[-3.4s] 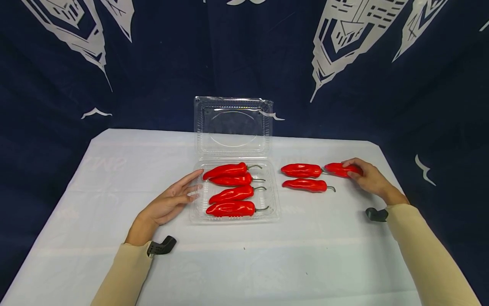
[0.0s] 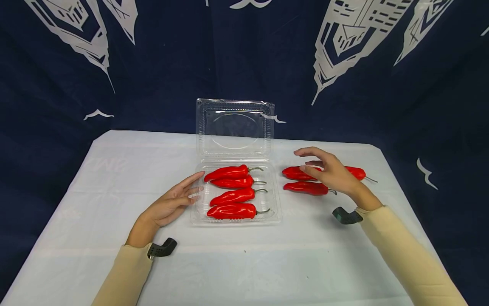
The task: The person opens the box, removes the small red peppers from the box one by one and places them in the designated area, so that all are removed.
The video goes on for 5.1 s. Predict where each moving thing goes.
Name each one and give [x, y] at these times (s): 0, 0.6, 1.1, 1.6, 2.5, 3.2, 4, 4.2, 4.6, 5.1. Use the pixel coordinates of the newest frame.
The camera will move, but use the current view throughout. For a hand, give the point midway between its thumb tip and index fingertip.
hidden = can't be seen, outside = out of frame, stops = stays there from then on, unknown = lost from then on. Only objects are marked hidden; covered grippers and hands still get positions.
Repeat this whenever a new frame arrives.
right hand: [303, 162] [277, 161] [259, 168] [251, 170] [241, 172] [233, 177] [229, 178] [228, 178] [229, 177] [233, 175]

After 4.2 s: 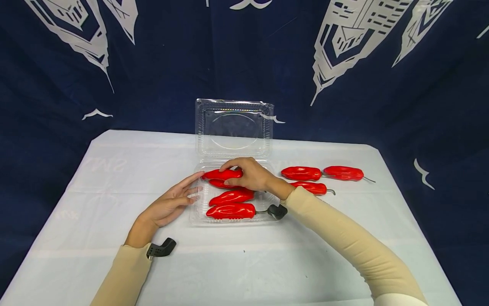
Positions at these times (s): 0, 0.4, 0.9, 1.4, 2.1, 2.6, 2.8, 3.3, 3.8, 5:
small red pepper: [225, 174] [224, 174] [227, 172] [229, 173] [243, 174] [265, 176] [272, 177] [287, 177] [301, 176] [329, 178]
right hand: [227, 178] [228, 177] [233, 175] [236, 175] [251, 175] [271, 176] [274, 177] [290, 178] [303, 177] [330, 179]

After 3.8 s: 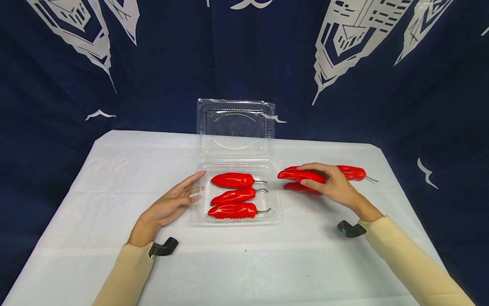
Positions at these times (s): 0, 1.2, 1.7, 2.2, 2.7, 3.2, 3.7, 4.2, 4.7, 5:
small red pepper: [303, 176] [330, 178] [341, 178] [354, 183] [352, 187] [353, 186] [352, 184] stops
right hand: [305, 176] [331, 179] [343, 180] [356, 182] [354, 185] [356, 184] [357, 182] [355, 182] stops

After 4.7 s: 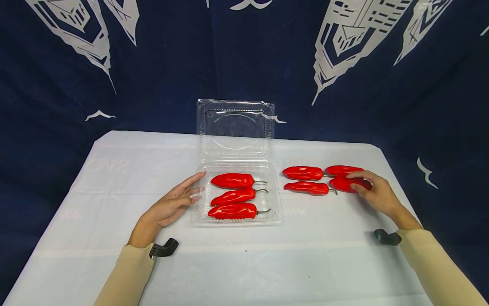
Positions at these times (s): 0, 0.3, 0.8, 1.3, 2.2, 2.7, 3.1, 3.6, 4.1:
right hand: [355, 181] [355, 179] [350, 174] [331, 173] [299, 175] [282, 181] [274, 184] [265, 187] [257, 191]

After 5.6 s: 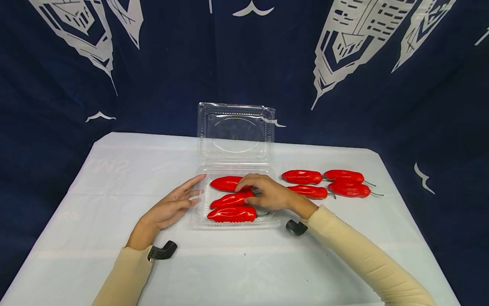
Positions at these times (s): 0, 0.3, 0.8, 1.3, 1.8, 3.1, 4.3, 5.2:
small red pepper: [233, 200] [233, 200] [233, 201] [232, 200] [232, 201] [233, 200] [234, 195] [259, 182]
right hand: [245, 197] [244, 198] [244, 200] [243, 200] [242, 201] [240, 203] [241, 198] [269, 185]

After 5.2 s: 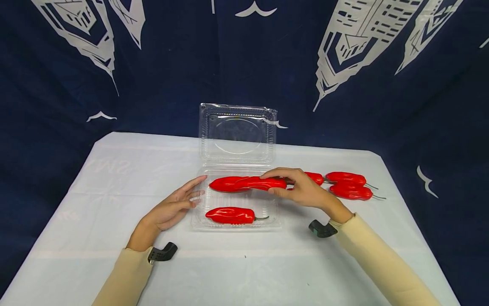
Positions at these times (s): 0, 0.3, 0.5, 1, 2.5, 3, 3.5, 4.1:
small red pepper: [261, 184] [272, 185] [278, 186] [298, 191] [350, 203] [360, 207] stops
right hand: [271, 187] [282, 189] [288, 190] [308, 193] [359, 207] [369, 210] [368, 209] [371, 206]

